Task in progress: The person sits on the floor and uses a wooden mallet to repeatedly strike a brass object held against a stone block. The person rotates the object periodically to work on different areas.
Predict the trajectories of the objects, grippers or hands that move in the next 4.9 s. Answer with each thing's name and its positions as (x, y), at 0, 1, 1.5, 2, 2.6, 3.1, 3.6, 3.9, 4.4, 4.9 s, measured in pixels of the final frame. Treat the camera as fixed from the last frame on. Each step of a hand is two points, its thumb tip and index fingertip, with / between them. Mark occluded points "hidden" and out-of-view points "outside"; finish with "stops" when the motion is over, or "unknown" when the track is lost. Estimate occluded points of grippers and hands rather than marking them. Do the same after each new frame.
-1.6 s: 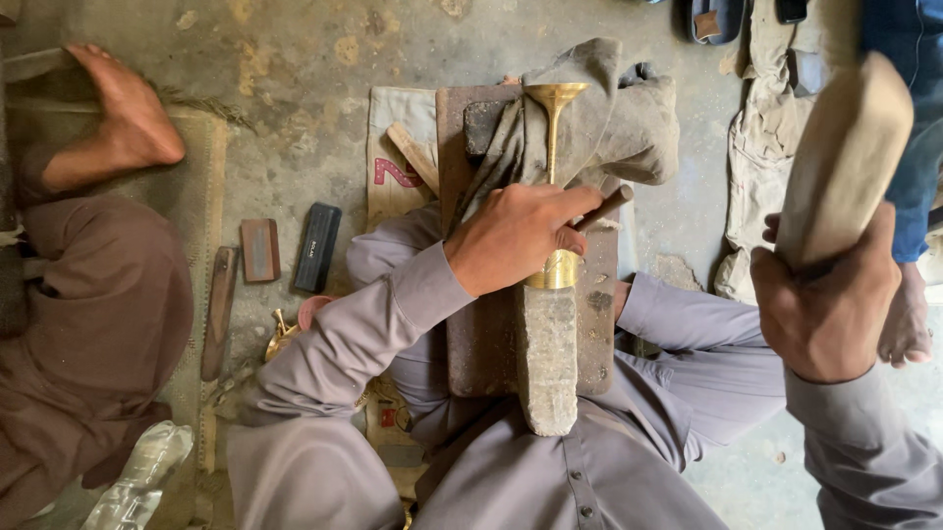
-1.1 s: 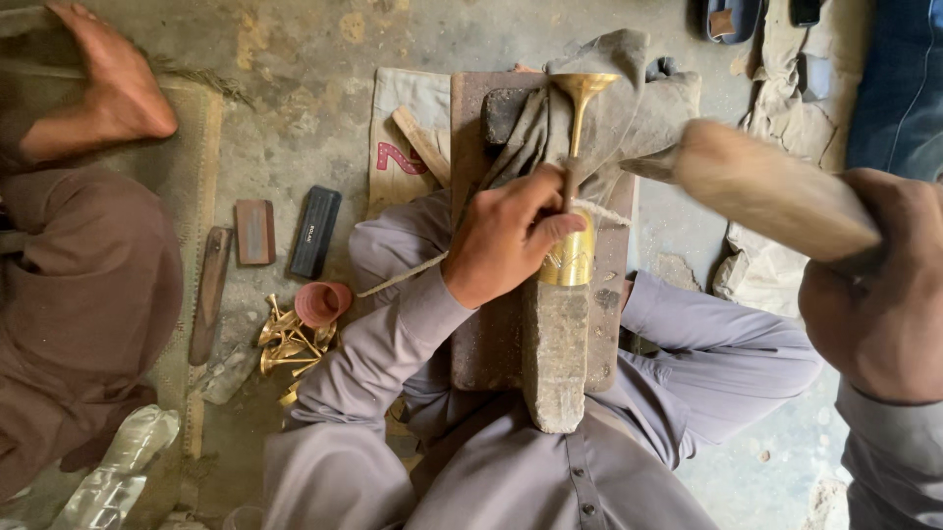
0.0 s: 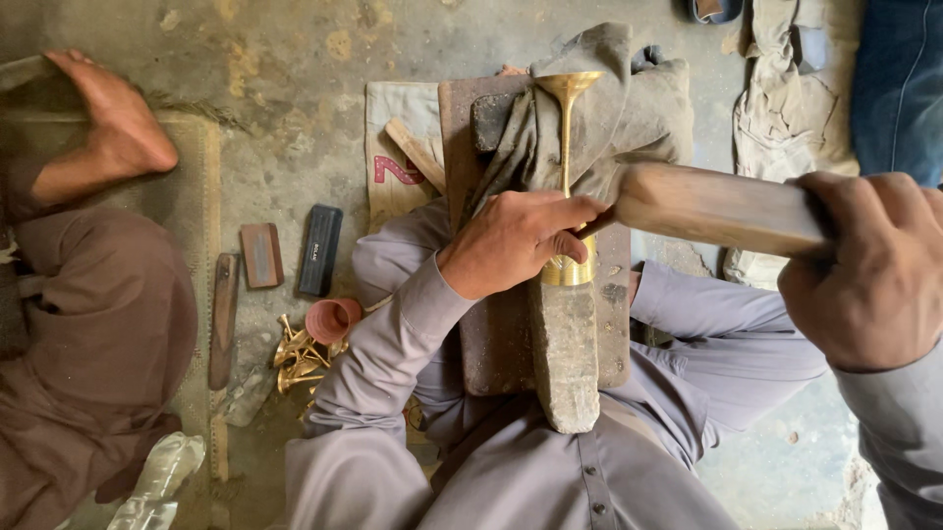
wooden mallet: (744, 213) (696, 101) (639, 211) (761, 290) (707, 336) (751, 315) (783, 269) (861, 282) (756, 340) (841, 431)
small metal chisel: (595, 224) (506, 229) (567, 239) (634, 251) (636, 290) (627, 267) (632, 235) (636, 215) (642, 181) (625, 148)
engraved brass goblet: (566, 180) (566, 180) (566, 180) (566, 180) (566, 180) (566, 180) (566, 180) (566, 180) (554, 172) (535, 152)
left hand: (590, 243)/(603, 209) (544, 228)/(526, 236) (550, 215)/(541, 188) (605, 260)/(646, 248) (602, 265)/(632, 270) (592, 252)/(627, 253) (573, 245)/(618, 214) (589, 238)/(581, 218) (650, 205)/(640, 179) (624, 176)/(618, 150)
right hand: (819, 234)/(812, 186) (567, 129)/(608, 110) (744, 238)/(739, 178) (738, 335)/(784, 313) (708, 332)/(736, 318) (768, 320)/(785, 296) (795, 277)/(795, 224) (810, 255)/(817, 223) (740, 383)/(774, 354) (777, 451)/(804, 440)

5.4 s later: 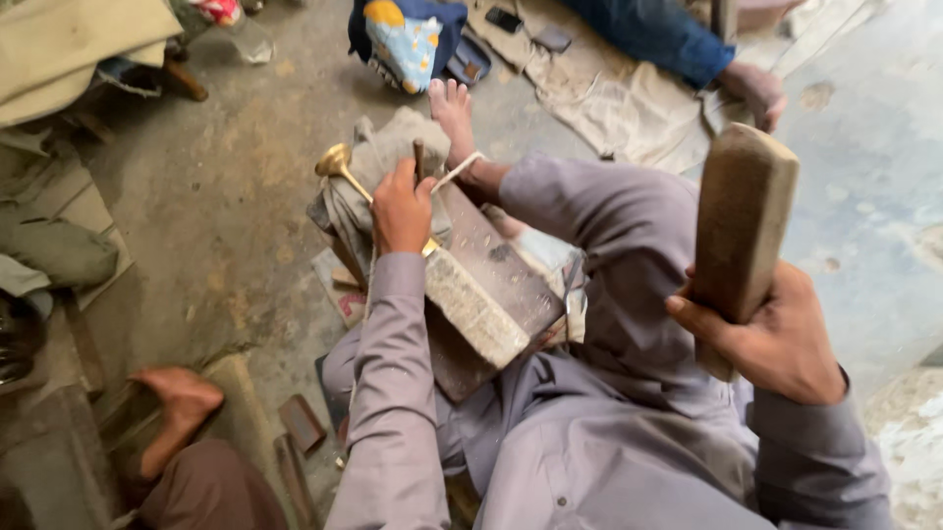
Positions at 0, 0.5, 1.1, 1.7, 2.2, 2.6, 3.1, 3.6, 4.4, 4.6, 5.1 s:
wooden mallet: (738, 243) (589, 244) (681, 222) (619, 185) (516, 132) (353, 108) (279, 130) (309, 143) (310, 159) (322, 156) (325, 150)
small metal chisel: (418, 162) (425, 162) (424, 182) (390, 195) (342, 256) (355, 239) (347, 243) (350, 242) (355, 236) stops
engraved brass goblet: (374, 203) (382, 204) (380, 217) (389, 218) stops
left hand: (431, 181)/(413, 172) (441, 177)/(421, 161) (437, 193)/(416, 178) (410, 192)/(393, 188) (356, 247)/(345, 250) (366, 232)/(363, 238) (362, 232)/(361, 244) (361, 231)/(365, 248) (365, 230)/(368, 246) (362, 229)/(361, 232) (363, 228)/(361, 231)
right hand: (677, 314)/(693, 290) (583, 284)/(591, 242) (653, 240)/(676, 219) (601, 212)/(625, 188) (514, 185)/(522, 147) (385, 96)/(358, 77) (270, 144)/(272, 137) (308, 127)/(282, 124) (325, 118)/(290, 122) (330, 119)/(305, 125) (348, 119)/(305, 121)

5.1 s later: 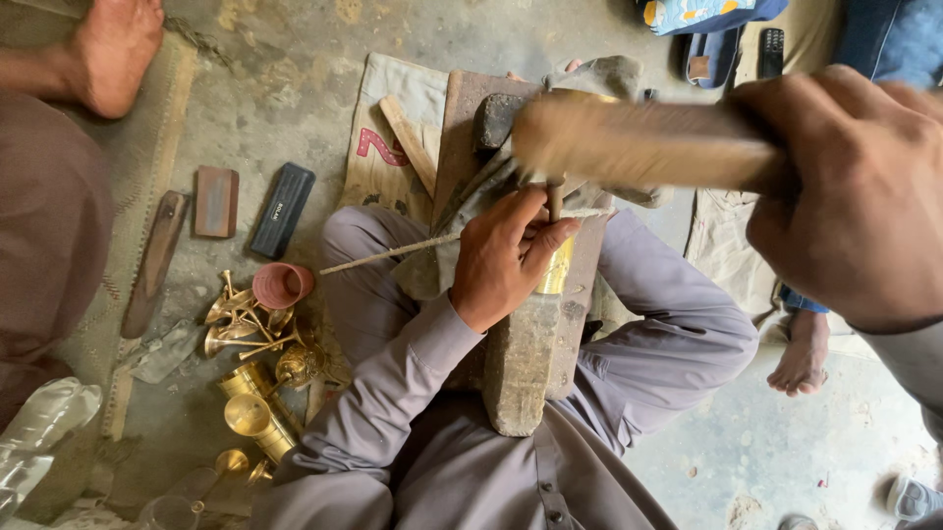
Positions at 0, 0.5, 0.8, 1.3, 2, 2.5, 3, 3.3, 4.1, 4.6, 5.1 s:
wooden mallet: (693, 147) (760, 142) (764, 212) (813, 216) (781, 172) (747, 189) (730, 184) (735, 162) (719, 169) (690, 120) (715, 132)
small metal chisel: (556, 203) (594, 202) (609, 207) (608, 182) (608, 207) (601, 209) (594, 207) (582, 204) (546, 192) (552, 195) (568, 202)
left hand: (574, 224)/(555, 206) (598, 233)/(586, 203) (614, 234)/(612, 198) (606, 218)/(605, 169) (596, 227)/(607, 191) (589, 237)/(603, 196) (590, 236)/(586, 200) (585, 235)/(579, 200) (570, 218)/(546, 211) (579, 220)/(547, 215) (586, 231)/(564, 209)
right hand: (771, 173)/(746, 108) (799, 213)/(803, 156) (839, 262)/(832, 210) (849, 274)/(859, 240) (761, 232)/(783, 180) (769, 230)/(774, 182) (756, 220)/(769, 171) (771, 203)/(756, 159) (806, 198)/(791, 148) (743, 120)/(741, 81) (778, 157)/(762, 116)

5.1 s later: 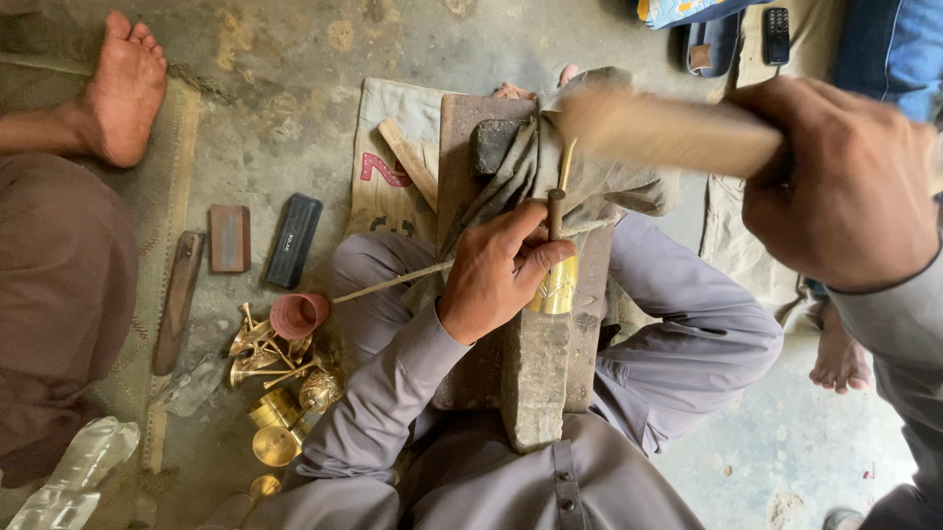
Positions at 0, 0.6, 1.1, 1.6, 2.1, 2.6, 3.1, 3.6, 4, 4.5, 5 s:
wooden mallet: (700, 138) (727, 208) (815, 140) (755, 176) (789, 186) (813, 272) (740, 328) (733, 322) (727, 322) (729, 319) (724, 314)
small metal chisel: (556, 218) (592, 240) (588, 220) (570, 226) (559, 217) (418, 228) (329, 231) (352, 258) (346, 266) (351, 269) (351, 272)
left hand: (575, 246)/(553, 224) (598, 262)/(591, 229) (590, 254)/(574, 218) (579, 251)/(568, 228) (581, 246)/(555, 233) (440, 239)/(429, 230) (347, 228)/(333, 227) (372, 257)/(357, 250) (366, 267)/(348, 255) (373, 272)/(355, 261) (373, 272)/(356, 264)
right hand: (767, 160)/(746, 120) (792, 221)/(775, 183) (775, 219)/(811, 175) (777, 185)/(774, 148) (773, 170)/(778, 145) (777, 311)/(820, 291) (703, 351)/(740, 337) (701, 349)/(733, 339) (696, 349)/(727, 339) stops

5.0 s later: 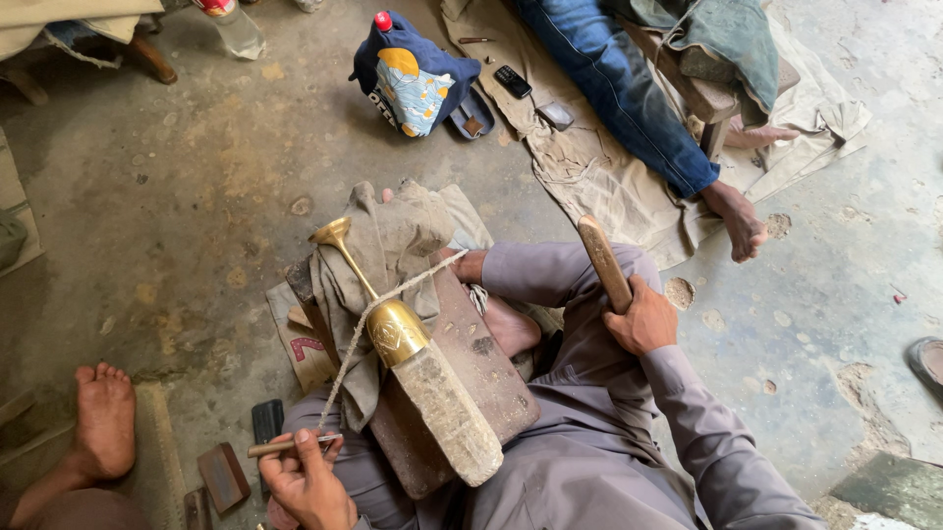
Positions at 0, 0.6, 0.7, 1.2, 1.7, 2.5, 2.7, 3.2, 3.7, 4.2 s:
wooden mallet: (609, 272) (618, 273) (620, 267) (577, 252) (405, 204) (414, 215) (411, 222) (412, 175) (406, 213) (408, 220)
small metal chisel: (289, 445) (283, 426) (285, 406) (338, 322) (348, 298) (360, 300) stops
left hand: (303, 434)/(293, 437) (317, 414)/(292, 413) (327, 399)/(293, 394) (360, 325)/(339, 308) (370, 313)/(342, 303) (378, 319)/(353, 302) stops
right hand: (607, 312)/(627, 288) (609, 312)/(635, 285) (611, 310)/(638, 282) (578, 295)/(584, 250) (451, 203)/(415, 176) (452, 207)/(413, 187) (447, 205)/(405, 191) (443, 216)/(433, 173) (433, 203)/(400, 185) (448, 198)/(406, 186)

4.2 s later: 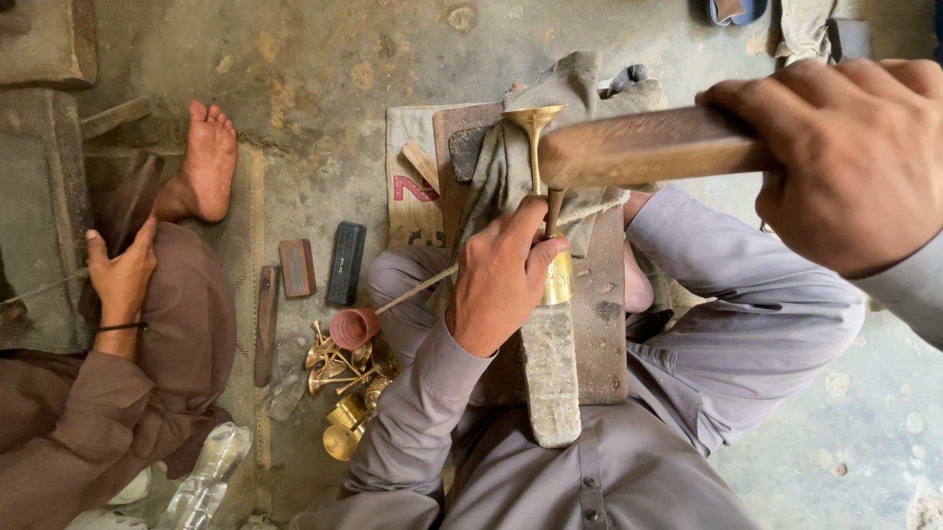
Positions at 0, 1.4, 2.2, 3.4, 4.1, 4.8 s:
wooden mallet: (693, 144) (663, 117) (679, 162) (665, 177) (619, 153) (678, 96)
small metal chisel: (553, 213) (538, 209) (539, 216) (556, 237) (554, 229) (559, 229)
left hand: (564, 239)/(543, 209) (555, 235)/(529, 210) (549, 236)/(528, 214) (570, 257)/(572, 228) (567, 262)/(568, 219) (573, 257)/(569, 239)
right hand: (781, 147)/(736, 95) (748, 150)/(704, 73) (753, 168)/(712, 117) (702, 185)/(684, 153) (678, 187)/(664, 150) (651, 203)/(655, 166)

